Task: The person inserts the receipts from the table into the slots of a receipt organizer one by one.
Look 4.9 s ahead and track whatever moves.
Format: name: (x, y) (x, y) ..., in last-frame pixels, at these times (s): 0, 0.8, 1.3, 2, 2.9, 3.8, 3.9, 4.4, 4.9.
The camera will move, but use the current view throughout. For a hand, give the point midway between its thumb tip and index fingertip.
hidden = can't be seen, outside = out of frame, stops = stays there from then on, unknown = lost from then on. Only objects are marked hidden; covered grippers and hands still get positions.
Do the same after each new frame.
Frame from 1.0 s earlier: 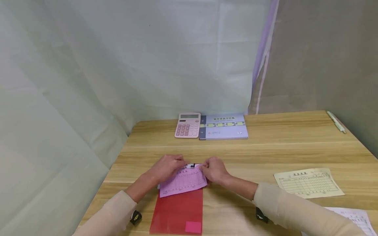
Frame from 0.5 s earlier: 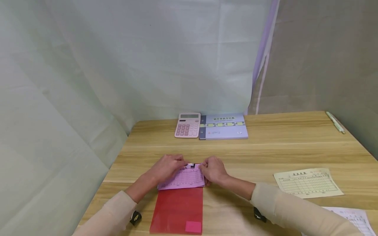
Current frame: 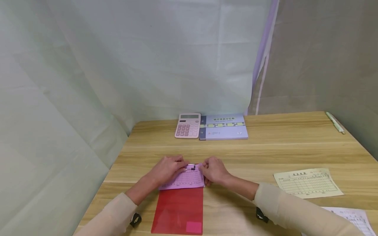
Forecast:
yellow receipt: (308, 183) (308, 183) (308, 183) (308, 183) (308, 183) (310, 182) (310, 180) (294, 163) (254, 160)
right hand: (194, 170) (194, 171) (196, 166) (228, 156) (314, 166) (319, 169) (319, 167) (305, 154) (263, 146)

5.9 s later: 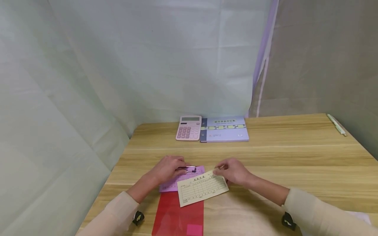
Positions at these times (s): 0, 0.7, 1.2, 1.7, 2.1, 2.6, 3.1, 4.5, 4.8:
yellow receipt: (202, 187) (188, 183) (186, 183) (184, 183) (183, 181) stops
right hand: (208, 173) (200, 176) (196, 171) (195, 172) (195, 172) (194, 171) (193, 169) (192, 171) (194, 174)

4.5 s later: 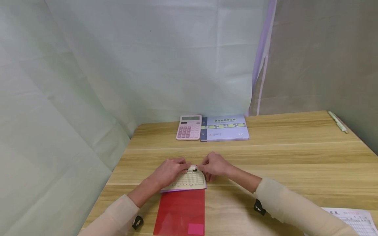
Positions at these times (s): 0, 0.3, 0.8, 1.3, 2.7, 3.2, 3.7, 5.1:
white receipt: (350, 220) (350, 220) (350, 220) (350, 220) (350, 220) (342, 220) (313, 193) (253, 177)
right hand: (192, 171) (195, 173) (196, 173) (210, 157) unknown

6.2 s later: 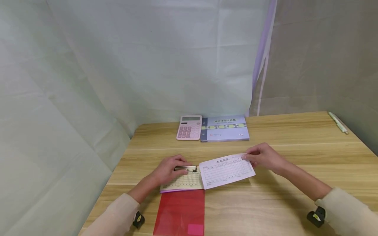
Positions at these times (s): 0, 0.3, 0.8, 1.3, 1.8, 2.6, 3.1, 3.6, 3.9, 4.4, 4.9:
white receipt: (227, 171) (205, 183) (189, 185) (186, 187) (185, 182) stops
right hand: (236, 160) (214, 169) (198, 172) (198, 175) (196, 174) (196, 174) (196, 172) (194, 172) (196, 174) (196, 174) (203, 169)

